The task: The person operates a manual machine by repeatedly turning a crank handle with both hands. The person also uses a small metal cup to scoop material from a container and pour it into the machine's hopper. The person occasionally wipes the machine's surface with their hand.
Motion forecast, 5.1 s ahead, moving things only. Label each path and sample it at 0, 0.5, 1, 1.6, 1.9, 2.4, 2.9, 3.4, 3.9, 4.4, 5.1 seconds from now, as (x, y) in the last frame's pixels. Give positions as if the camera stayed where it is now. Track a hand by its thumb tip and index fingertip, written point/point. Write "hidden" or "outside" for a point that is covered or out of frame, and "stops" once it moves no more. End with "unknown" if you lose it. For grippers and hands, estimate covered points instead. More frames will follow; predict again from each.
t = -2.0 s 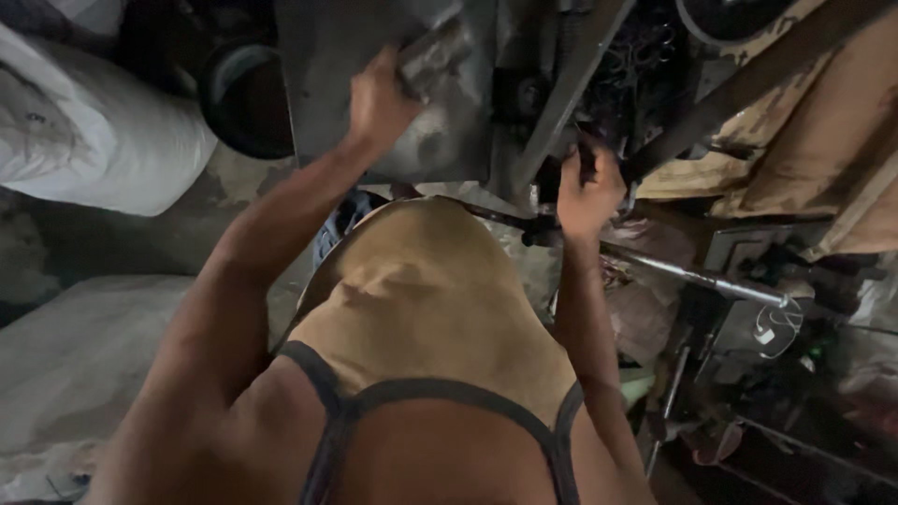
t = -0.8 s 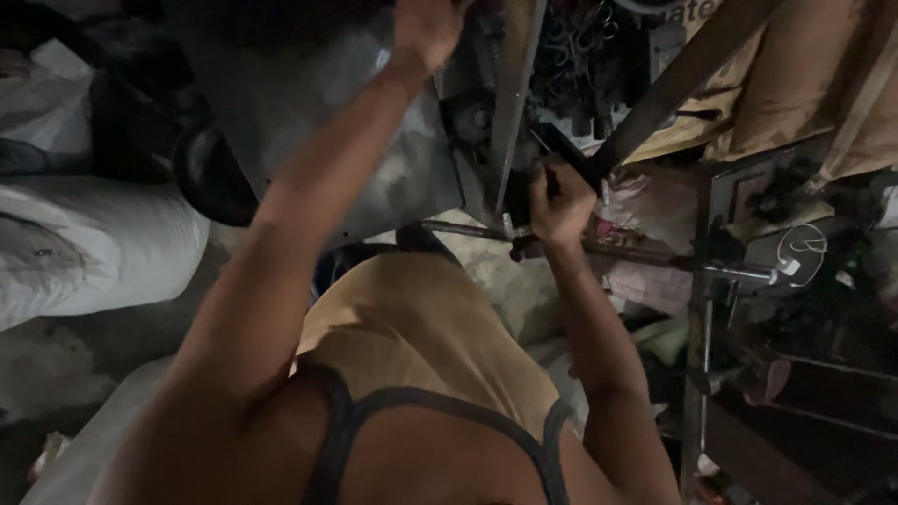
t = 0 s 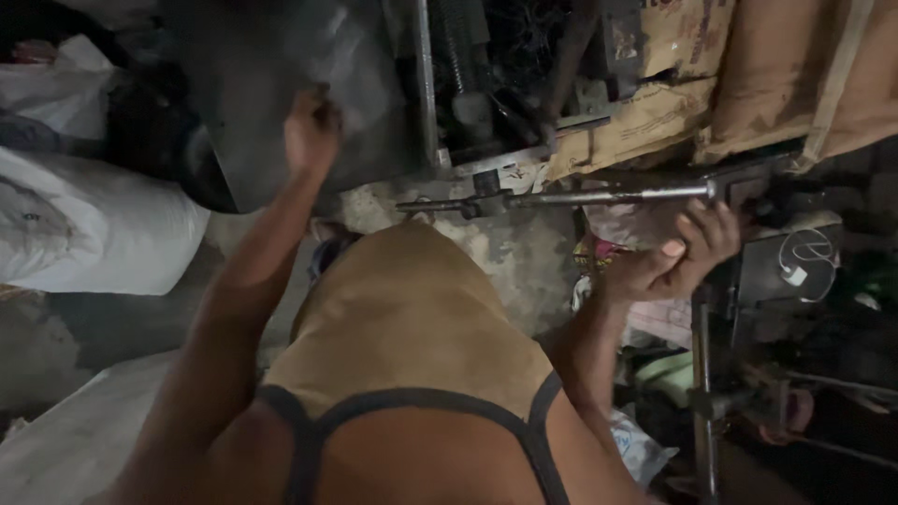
long steel crank handle: (487, 205) (490, 212) (506, 193) (508, 189) (482, 167) (491, 169) (467, 188) (455, 190) (456, 187) (461, 189) (464, 189)
small black control lever: (665, 86) (665, 86) (665, 86) (665, 86) (665, 86) (665, 86) (660, 61) (636, 18) (631, 8) stops
left hand: (333, 102)/(327, 86) (284, 160)/(271, 152) (372, 192)/(370, 175) (401, 234)/(382, 217) (370, 221)/(346, 206) (389, 226)/(367, 207) (404, 227)/(412, 198) (391, 224)/(379, 206) (395, 220)/(381, 211) stops
right hand: (681, 241)/(680, 214) (586, 185)/(602, 175) (559, 197)/(544, 202) (739, 130)/(709, 126) (686, 120)/(660, 118) (664, 130)/(655, 122) (655, 59)/(659, 43) (630, 2)/outside outside outside outside

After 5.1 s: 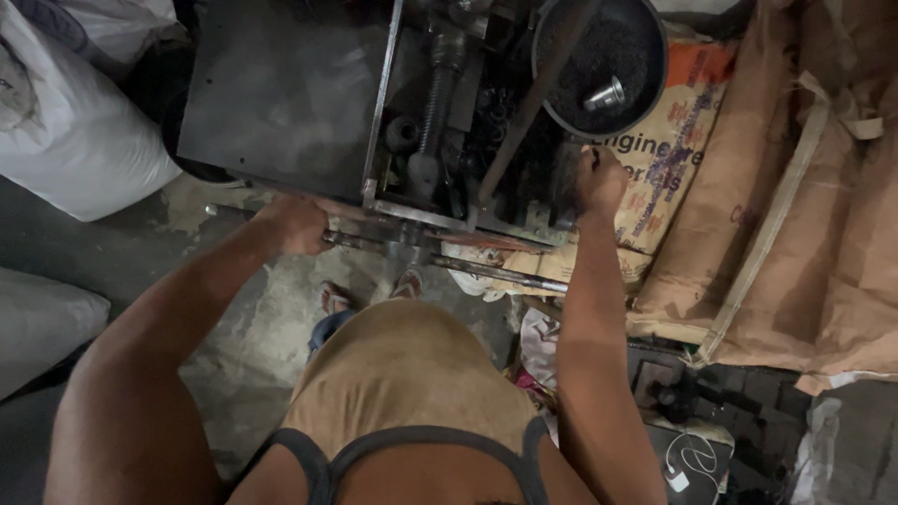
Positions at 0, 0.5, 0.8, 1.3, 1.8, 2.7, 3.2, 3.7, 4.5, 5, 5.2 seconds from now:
long steel crank handle: (408, 251) (408, 254) (408, 253) (411, 248) (408, 256) (430, 252) (438, 259) (457, 261) (430, 278) (485, 291) (479, 283)
small black control lever: (592, 159) (594, 158) (598, 160) (597, 161) (605, 179) (587, 235) (595, 241) (608, 232) stops
left hand: (328, 247)/(312, 236) (332, 250)/(310, 238) (327, 253)/(311, 239) (335, 249)/(325, 234) (325, 254)/(315, 247) (330, 255)/(335, 242) (299, 243)/(284, 233) (313, 246)/(303, 241) (321, 272)/(322, 259) (243, 266)/(243, 257) (276, 259)/(276, 252)
right hand: (587, 148)/(592, 149) (589, 149)/(593, 147) (593, 149)/(595, 149) (598, 148)/(594, 147) (625, 157)/(624, 146) (600, 223)/(593, 215) (621, 229)/(611, 219) (623, 242)/(613, 243) (398, 289)/(385, 270) (510, 247)/(510, 244) (649, 288)/(652, 283)

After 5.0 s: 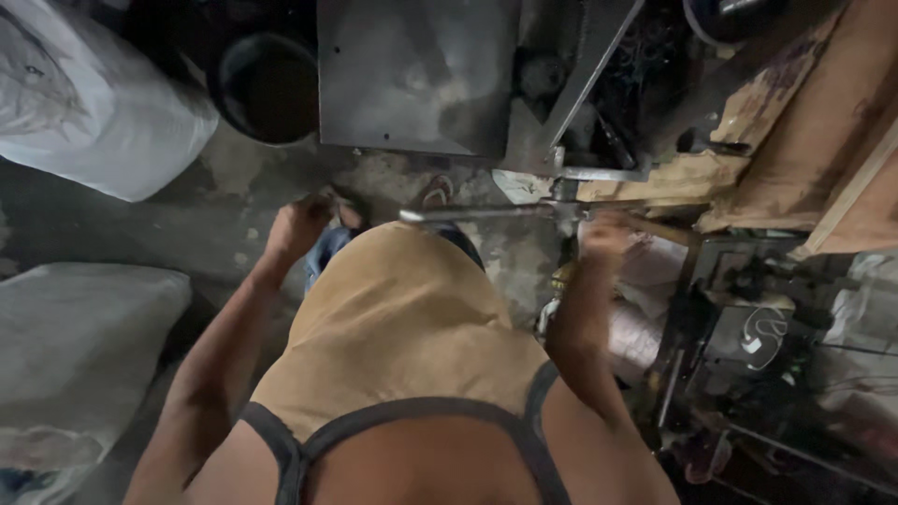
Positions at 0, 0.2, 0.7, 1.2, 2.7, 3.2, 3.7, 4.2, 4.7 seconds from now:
steel mold base block: hidden hidden hidden hidden (439, 90) (465, 82) (469, 46) (419, 112) (350, 123)
steel mold cover plate: hidden hidden hidden hidden (439, 81) (466, 67) (473, 16) (452, 45) (452, 45)
left hand: (331, 211)/(328, 201) (369, 201)/(365, 194) (473, 95)/(473, 78) unknown
right hand: (601, 164)/(598, 159) (776, 199)/(777, 193) (777, 133)/(792, 126) outside unknown

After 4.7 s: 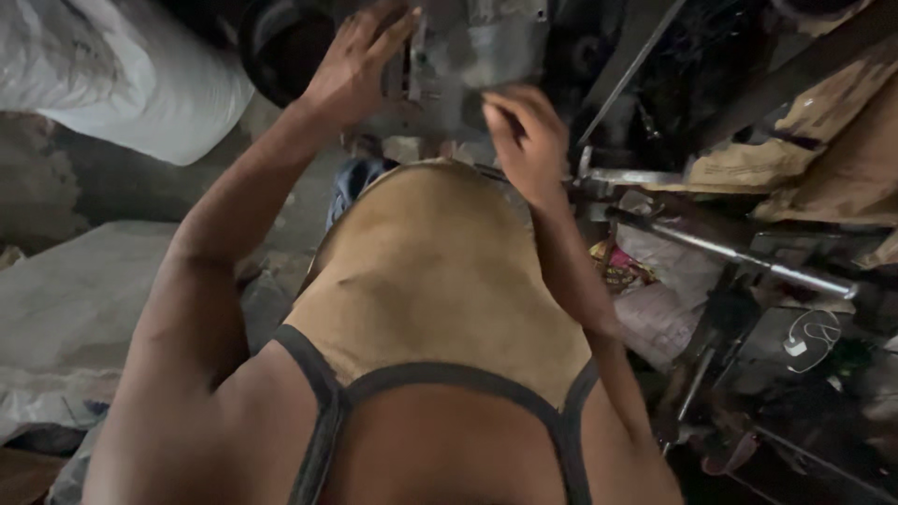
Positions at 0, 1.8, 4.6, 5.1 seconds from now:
long steel crank handle: (596, 210) (596, 210) (596, 210) (617, 186)
steel mold base block: (404, 67) (449, 52) hidden hidden
left hand: (414, 108)/(420, 15) (452, 104)/(438, 16) unknown

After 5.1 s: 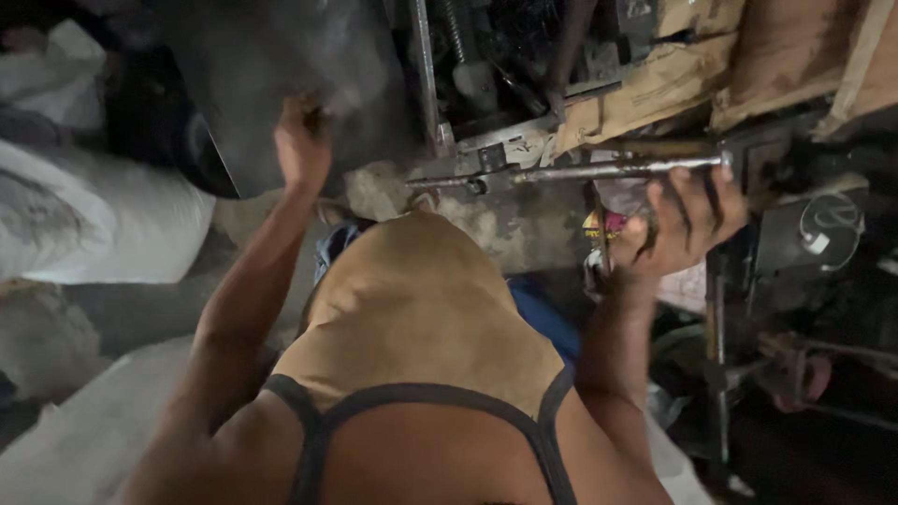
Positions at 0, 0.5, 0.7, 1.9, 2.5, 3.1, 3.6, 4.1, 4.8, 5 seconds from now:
long steel crank handle: (491, 178) (518, 214) (519, 182) (498, 153) (490, 148) (462, 168) (460, 165) (468, 168) stops
small black control lever: hidden (702, 82) (702, 82) (702, 82) (702, 82) (674, 11) outside outside stops
left hand: (320, 121)/(313, 103) (314, 159)/(302, 148) (316, 150)/(306, 141) (387, 199)/(357, 181) (401, 197)/(384, 179) (390, 194)/(400, 169) (395, 194)/(381, 187) (400, 196)/(385, 189) (399, 193)/(384, 192) (404, 191)/(381, 195)
right hand: (633, 217)/(651, 186) (479, 169)/(483, 159) (453, 204)/(436, 209) (700, 76)/(671, 74) (659, 100)/(652, 98) outside outside outside outside outside

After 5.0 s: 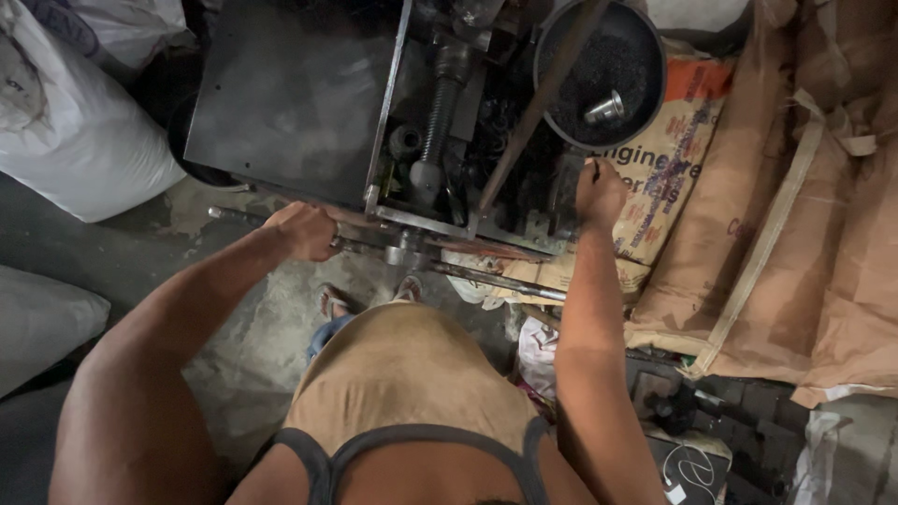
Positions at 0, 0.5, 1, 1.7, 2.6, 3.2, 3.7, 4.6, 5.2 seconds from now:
long steel crank handle: (407, 255) (407, 256) (409, 253) (412, 265) (445, 261) (436, 257) (447, 262) (399, 256) (462, 272)
small black control lever: (593, 171) (596, 172) (597, 169) (607, 197) (600, 247) (589, 250) (609, 228) stops
left hand: (338, 249)/(315, 244) (336, 249)/(324, 242) (337, 250)/(328, 239) (342, 251)/(335, 242) (364, 259)/(362, 252) (294, 244)/(287, 233) (309, 246)/(304, 242) (343, 272)/(348, 259) (231, 253)/(232, 250)
right hand: (591, 160)/(593, 157) (594, 160)/(594, 158) (597, 161)/(596, 160) (623, 176)/(634, 159) (618, 228)/(611, 221) (618, 240)/(606, 229) (617, 262)/(602, 267) (407, 275)/(395, 256) (534, 241)/(544, 232)

